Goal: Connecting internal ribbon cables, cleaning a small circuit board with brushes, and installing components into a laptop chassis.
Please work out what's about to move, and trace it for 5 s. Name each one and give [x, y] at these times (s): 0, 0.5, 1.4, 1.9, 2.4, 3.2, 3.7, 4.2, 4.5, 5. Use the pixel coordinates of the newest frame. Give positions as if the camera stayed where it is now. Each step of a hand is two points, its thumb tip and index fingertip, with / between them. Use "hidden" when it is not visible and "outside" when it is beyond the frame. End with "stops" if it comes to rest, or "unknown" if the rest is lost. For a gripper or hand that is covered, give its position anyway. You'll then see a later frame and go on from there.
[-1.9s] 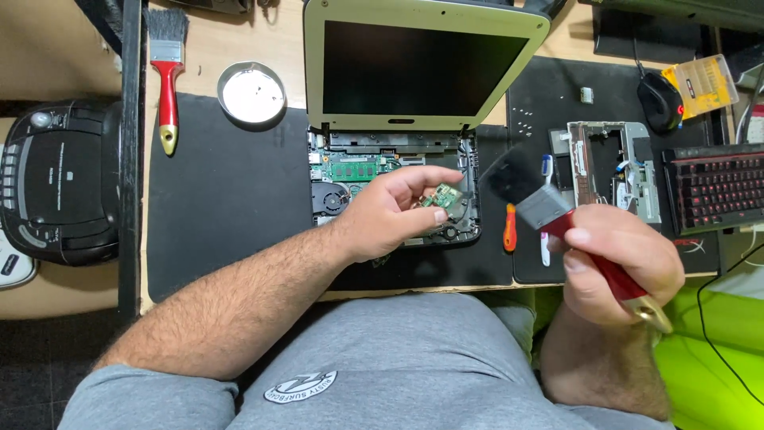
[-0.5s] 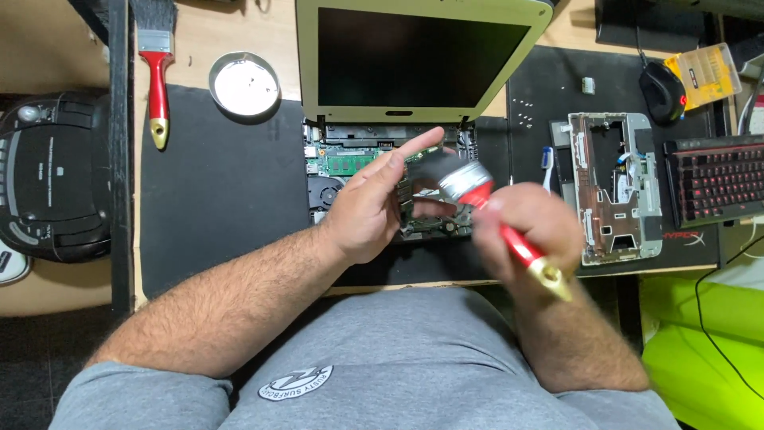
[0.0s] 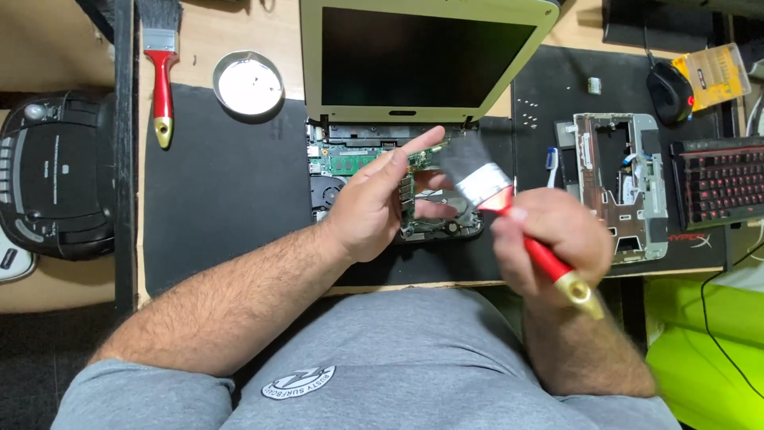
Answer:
red-handled paintbrush: [513, 217] [493, 242] [472, 264] [474, 254] [568, 197] [535, 165] [488, 145] [489, 138] stops
L-shaped green circuit board: [408, 179] [419, 167] [403, 173] [399, 165] [379, 152] [391, 165] [388, 169] [416, 191] [445, 211] [474, 256]
left hand: [404, 151]/[438, 131] [408, 154]/[442, 136] [393, 140]/[435, 126] [385, 135]/[430, 118] [355, 118]/[404, 107] [383, 135]/[421, 128] [380, 142]/[421, 131] [402, 169]/[436, 131] [442, 210]/[465, 163] [451, 287]/[454, 261]
right hand: [490, 224]/[503, 219] [478, 244]/[483, 241] [455, 262]/[468, 270] [466, 268]/[474, 267] [548, 238]/[552, 206] [524, 207]/[520, 181] [472, 187]/[485, 146] [429, 255]/[441, 209] [471, 216]/[468, 191] [491, 221]/[480, 208]

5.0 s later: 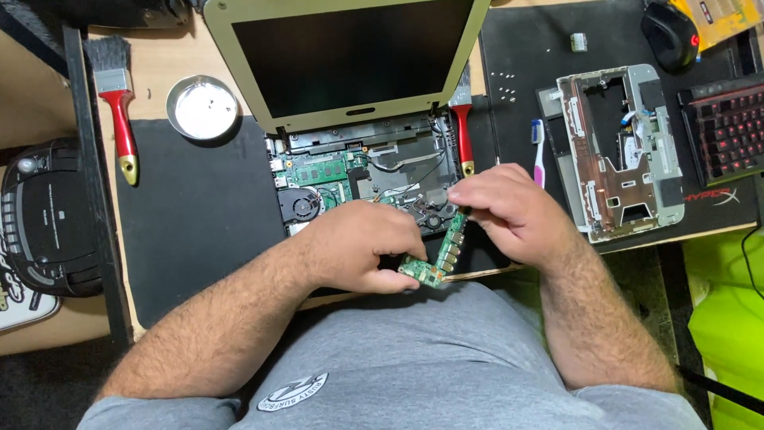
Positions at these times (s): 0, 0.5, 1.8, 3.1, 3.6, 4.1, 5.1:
L-shaped green circuit board: [448, 251] [408, 205] [432, 189] [392, 205] [397, 202] stops
left hand: [423, 287]/[425, 259] [399, 214]/[410, 211] [399, 186]/[405, 169] [390, 205]/[386, 191] [394, 208]/[392, 193] [397, 203]/[399, 197] [399, 200]/[412, 171]
right hand: [466, 211]/[451, 198] [460, 195]/[460, 162] [484, 188]/[482, 185] [473, 240]/[482, 222] [580, 236]/[650, 190] [699, 181]/[696, 157] [508, 217]/[506, 192]

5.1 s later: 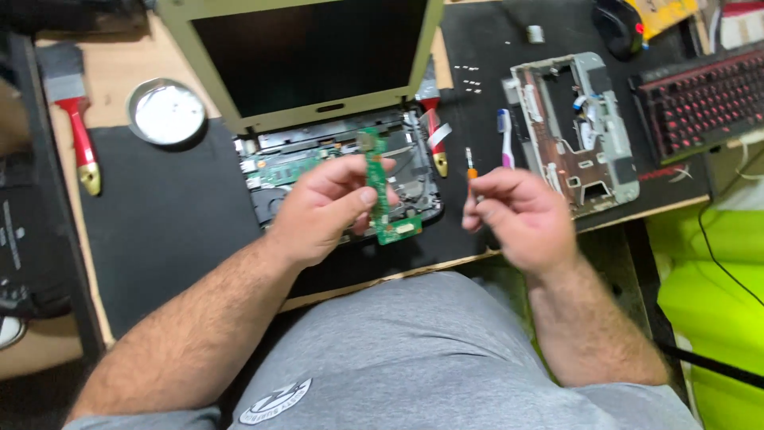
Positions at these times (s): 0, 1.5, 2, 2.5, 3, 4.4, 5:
short black cable with white connectors: [458, 165] [402, 209] [366, 224] [363, 224] [364, 231] [357, 248] [363, 265]
left hand: [376, 193]/[387, 163] [378, 202]/[390, 149] [378, 205]/[393, 154] [382, 205]/[398, 161] [384, 210]/[401, 166] [383, 210]/[396, 161] [388, 222]/[404, 177]
right hand: [482, 203]/[479, 179] [429, 228]/[433, 209] [417, 232]/[413, 231] [417, 230]/[411, 230] [417, 234]/[411, 232] [406, 236]/[405, 229] [406, 246]/[409, 238]

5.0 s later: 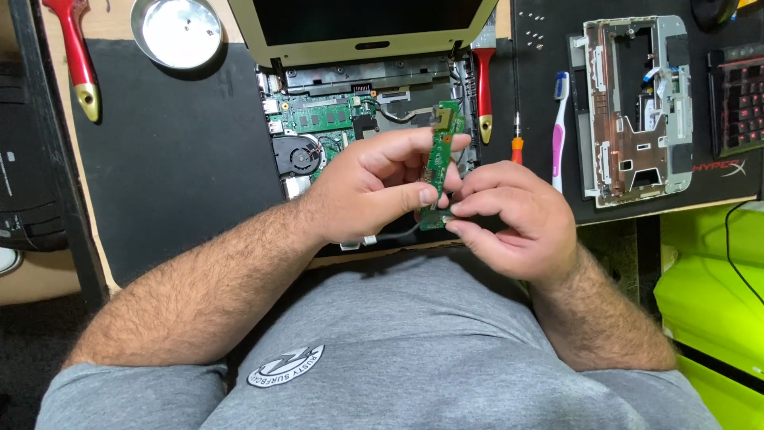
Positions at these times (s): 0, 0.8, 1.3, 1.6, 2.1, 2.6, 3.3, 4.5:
L-shaped green circuit board: [438, 165] [438, 164] [432, 181] [434, 160] [437, 168] [431, 160] [434, 168] [438, 170]
short black cable with white connectors: [399, 234] [488, 189] [503, 192] [521, 197] [404, 209] [400, 213] [396, 227] [398, 234]
left hand: [437, 190]/[462, 140] [441, 194]/[451, 169] [442, 212]/[450, 183] [441, 180]/[454, 154] [436, 188]/[451, 160] [432, 179]/[447, 150] [434, 187]/[446, 162] [439, 190]/[456, 162]
right hand: [449, 219]/[454, 211] [520, 195]/[539, 185] [447, 201]/[454, 172] [457, 191]/[455, 187] [444, 203]/[447, 200] [461, 209]/[451, 211] [460, 217]/[455, 223] [456, 214]/[452, 222]

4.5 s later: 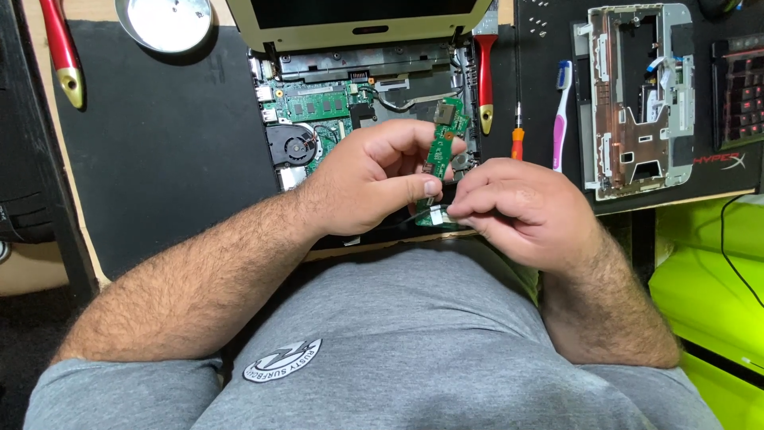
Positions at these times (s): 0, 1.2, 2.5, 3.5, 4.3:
L-shaped green circuit board: [439, 161] [442, 177] [440, 172] [425, 143] [428, 137]
short black cable with white connectors: [396, 227] [388, 240] [393, 235] [398, 223] [399, 222]
left hand: [440, 182]/[457, 154] [437, 193]/[455, 175] [443, 190]/[454, 169] [433, 165]/[432, 141] [433, 161]/[442, 126]
right hand: [457, 207]/[453, 215] [459, 235]/[441, 233] [465, 230]/[446, 226] [454, 201]/[443, 189] [447, 196]/[437, 187]

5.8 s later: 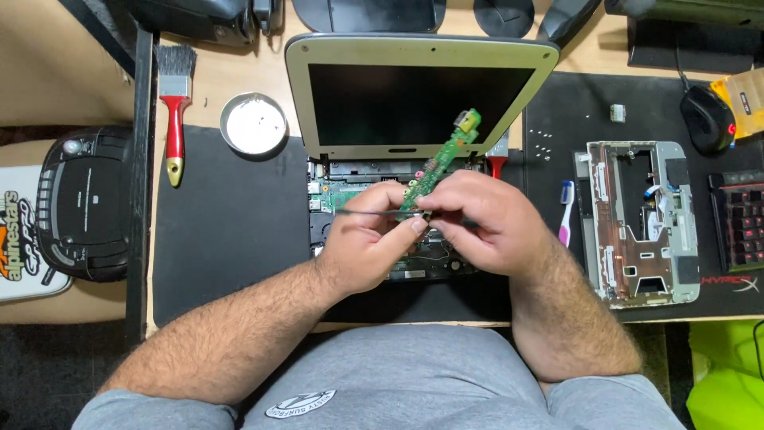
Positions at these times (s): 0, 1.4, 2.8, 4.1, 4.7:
L-shaped green circuit board: [434, 170] [426, 162] [440, 173] [430, 181] [417, 180]
short black cable with white connectors: [382, 213] [483, 259] [433, 218] [431, 232] [429, 227]
left hand: [418, 217]/[421, 209] [424, 226]/[425, 206] [432, 234]/[426, 213] [439, 252]/[426, 227] [434, 247]/[422, 219]
right hand: [429, 214]/[420, 206] [456, 219]/[448, 224] [437, 213]/[439, 216] [440, 224]/[435, 234] [443, 224]/[439, 228]

